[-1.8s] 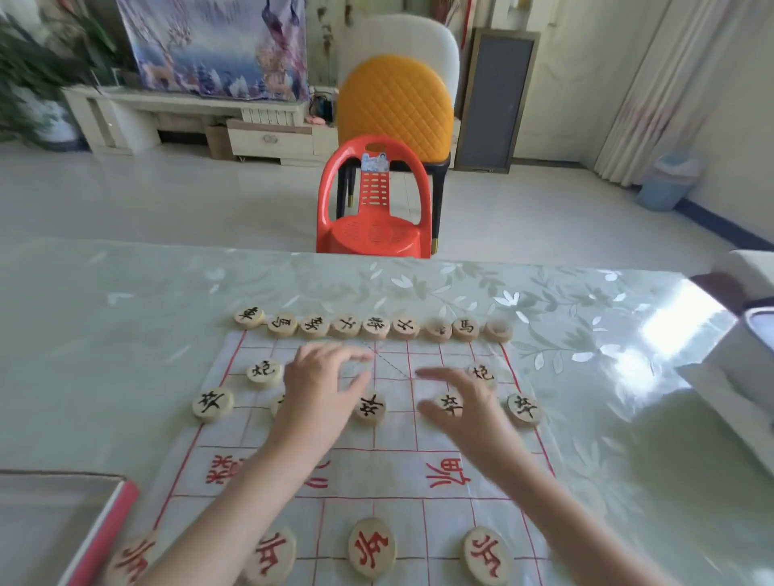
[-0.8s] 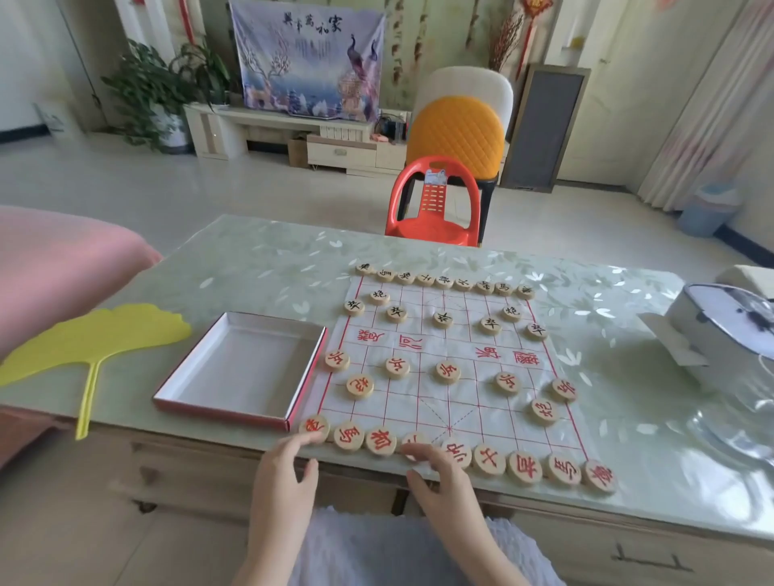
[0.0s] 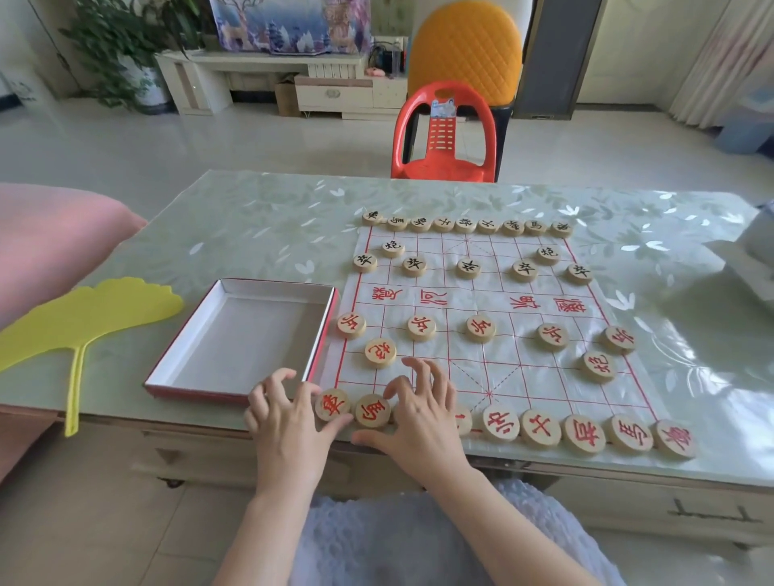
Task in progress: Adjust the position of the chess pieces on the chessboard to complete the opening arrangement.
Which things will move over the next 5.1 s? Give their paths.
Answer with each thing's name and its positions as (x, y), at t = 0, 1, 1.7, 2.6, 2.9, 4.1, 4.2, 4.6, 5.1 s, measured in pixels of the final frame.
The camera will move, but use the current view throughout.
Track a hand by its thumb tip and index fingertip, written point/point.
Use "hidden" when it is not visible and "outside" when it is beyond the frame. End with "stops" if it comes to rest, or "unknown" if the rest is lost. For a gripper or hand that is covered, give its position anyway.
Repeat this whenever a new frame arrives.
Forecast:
left hand: (346, 419)/(316, 402) (345, 420)/(323, 382) (416, 425)/(421, 386) (420, 431)/(420, 391) (421, 431)/(417, 391) (529, 435)/(500, 388) (531, 432)/(496, 395) (501, 426)/(504, 375) (499, 431)/(507, 384)
right hand: (352, 433)/(385, 392) (367, 434)/(384, 384) (429, 436)/(456, 394) (444, 431)/(448, 391) (444, 431)/(448, 389) (515, 438)/(537, 399) (519, 441)/(535, 403) (532, 437)/(544, 389) (536, 440)/(536, 387)

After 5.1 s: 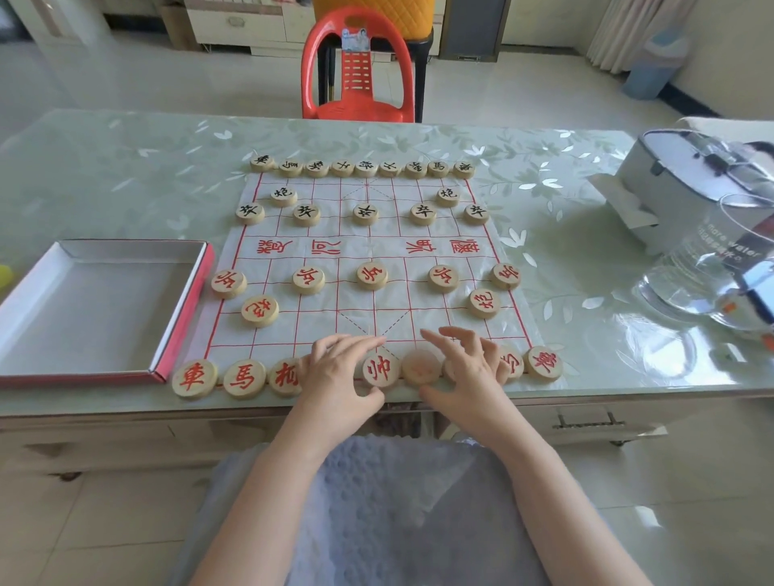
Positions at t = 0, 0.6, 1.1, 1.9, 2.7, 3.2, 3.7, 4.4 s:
red horse (馬) chess piece: (512, 364) (512, 364) (512, 364) (512, 364) (496, 364) (498, 367) stops
left hand: (379, 377)/(387, 329) (392, 385)/(383, 332) (397, 381)/(385, 339) (442, 385)/(438, 339) (495, 384)/(465, 337) (482, 385)/(467, 335) (477, 380)/(467, 333) (477, 379)/(465, 339)
right hand: (417, 380)/(419, 329) (408, 385)/(420, 336) (411, 380)/(413, 341) (514, 375)/(513, 343) (484, 380)/(505, 341) (482, 380)/(500, 343) (491, 376)/(494, 338) (493, 374)/(500, 343)

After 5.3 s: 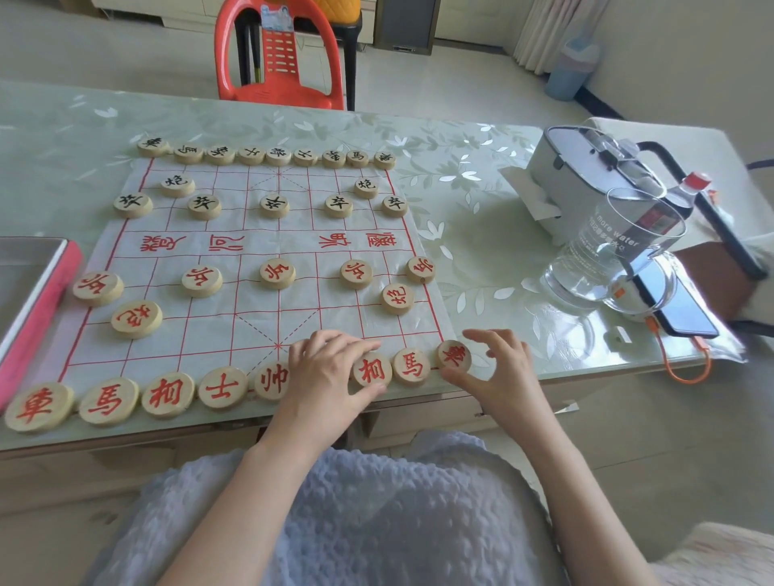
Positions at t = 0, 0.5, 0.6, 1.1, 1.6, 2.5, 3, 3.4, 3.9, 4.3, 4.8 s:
left hand: (389, 378)/(382, 336) (387, 381)/(381, 334) (384, 380)/(379, 333) (348, 348)/(339, 312) (135, 328)/(130, 293) (164, 334)/(149, 291) (170, 322)/(132, 282) (162, 329)/(140, 296) (163, 329)/(136, 299) (163, 326)/(130, 297) (163, 325)/(130, 296)
right hand: (441, 371)/(460, 331) (452, 380)/(448, 332) (444, 381)/(447, 333) (430, 331)/(427, 294) (395, 306)/(389, 271) (382, 318)/(389, 282) (375, 313)/(399, 280) (385, 315)/(395, 283) (376, 311)/(401, 282) (385, 313)/(401, 283) (385, 313)/(400, 283)

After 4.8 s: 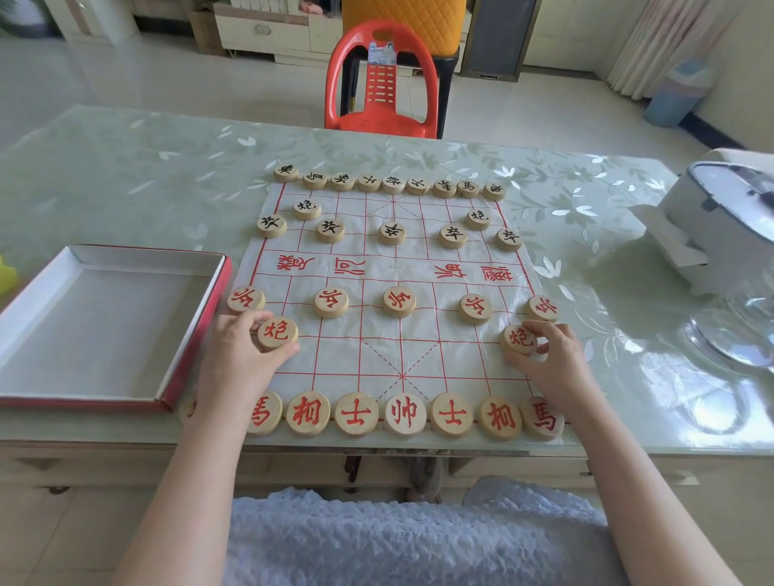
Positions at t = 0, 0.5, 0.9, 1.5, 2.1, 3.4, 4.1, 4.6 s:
left hand: (299, 342)/(272, 313) (301, 341)/(270, 310) (241, 301)/(237, 283) (263, 304)/(239, 279) (263, 307)/(240, 272) (259, 307)/(239, 265) stops
right hand: (504, 353)/(520, 322) (505, 351)/(525, 320) (374, 315)/(378, 291) (310, 302)/(339, 283) (302, 312)/(333, 281) (311, 306)/(319, 275) stops

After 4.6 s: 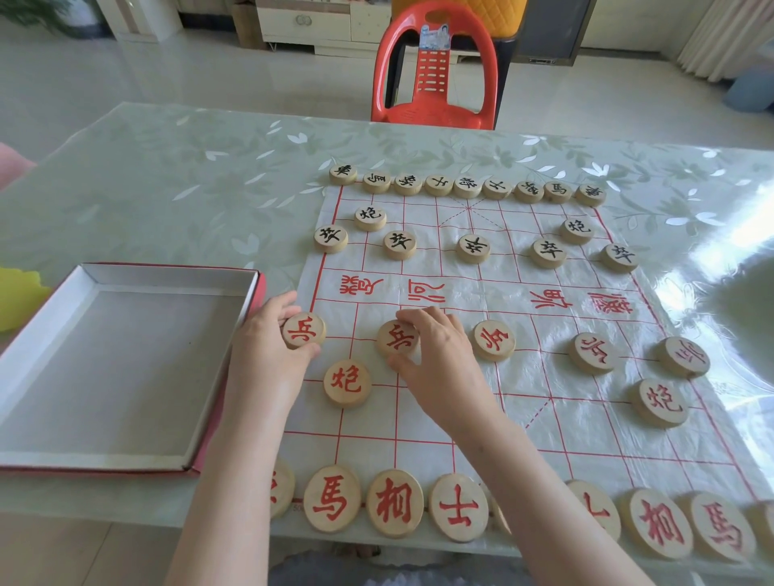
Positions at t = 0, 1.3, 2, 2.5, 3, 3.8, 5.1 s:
red soldier (兵) chess piece: (493, 340) (493, 340) (500, 340) (519, 344) (513, 341) (516, 345) (586, 339)
red soldier (兵) chess piece: (594, 352) hidden (589, 352) (592, 351) (589, 349) (582, 350) (578, 351)
left hand: (319, 349)/(296, 291) (421, 321)/(425, 279) (493, 354)/(507, 310) (513, 357)/(535, 309) (522, 359)/(506, 306) (502, 361)/(504, 311) (598, 345)/(606, 319)
right hand: (387, 347)/(395, 304) (507, 327)/(513, 297) (571, 347)/(597, 324) (569, 350)/(621, 329) (572, 353)/(605, 310) (579, 354)/(583, 317) (680, 366)/(674, 323)

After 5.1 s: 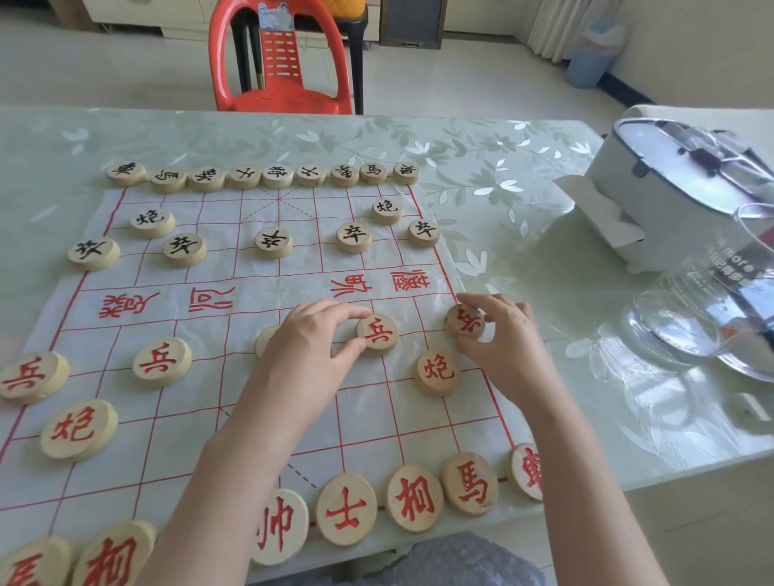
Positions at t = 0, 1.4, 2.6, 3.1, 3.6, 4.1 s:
left hand: (365, 329)/(375, 300) (381, 234)/(339, 200) (376, 240)/(354, 207) (374, 240)/(353, 217) (365, 241)/(357, 217) (359, 245)/(356, 215)
right hand: (461, 331)/(456, 291) (394, 222)/(434, 210) (423, 243)/(431, 208) (415, 236)/(434, 218) stops

